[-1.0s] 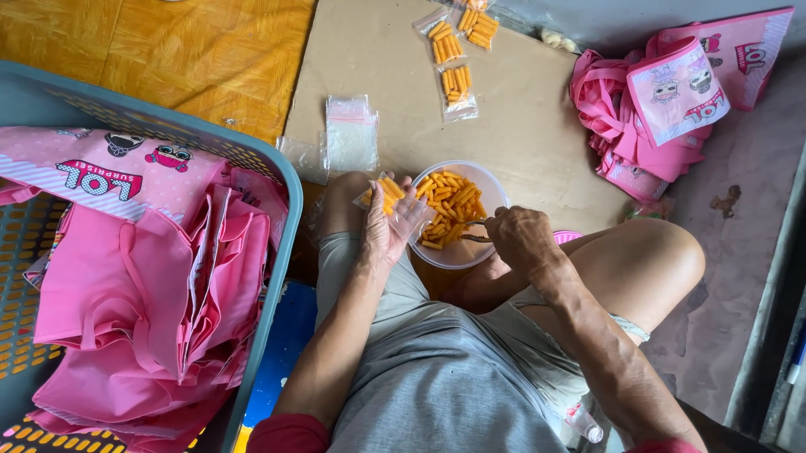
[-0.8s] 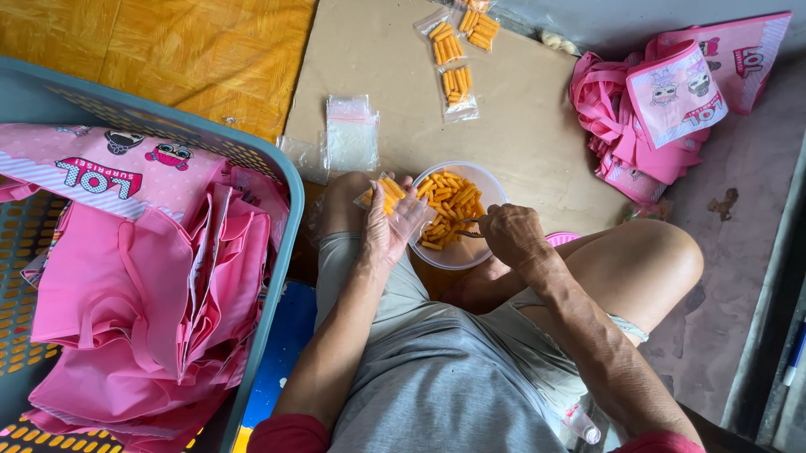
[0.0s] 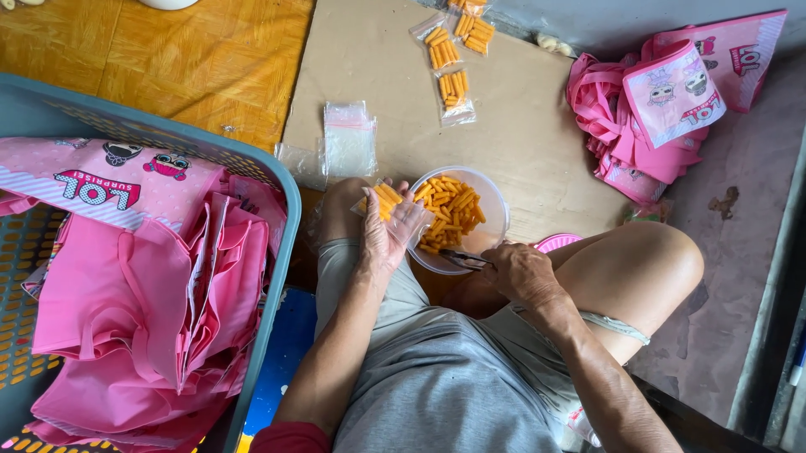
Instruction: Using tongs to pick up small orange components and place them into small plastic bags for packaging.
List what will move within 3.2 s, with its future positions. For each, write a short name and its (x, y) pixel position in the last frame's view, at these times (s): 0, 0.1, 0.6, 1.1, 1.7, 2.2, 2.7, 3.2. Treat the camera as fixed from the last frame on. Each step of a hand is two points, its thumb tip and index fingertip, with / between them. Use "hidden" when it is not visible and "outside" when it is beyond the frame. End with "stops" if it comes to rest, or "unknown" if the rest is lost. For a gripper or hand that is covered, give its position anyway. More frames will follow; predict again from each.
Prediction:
metal tongs: (469, 259) (475, 257) (478, 242) (473, 254) (472, 229) (474, 241) (469, 248) (441, 235)
small orange stick: hidden hidden hidden hidden hidden hidden (435, 227) (405, 209)
left hand: (366, 188)/(387, 179) (365, 188)/(387, 179) (364, 188)/(387, 179) (363, 189)/(386, 180) (365, 187)/(388, 179) (364, 188)/(387, 179) (366, 192)/(385, 180) (390, 194)/(385, 176)
right hand: (487, 269)/(487, 260) (489, 268)/(492, 258) (497, 244)/(497, 252) (488, 260)/(489, 252) (485, 245)/(484, 244) (489, 254)/(489, 245) (490, 277)/(490, 255) (459, 269)/(461, 245)

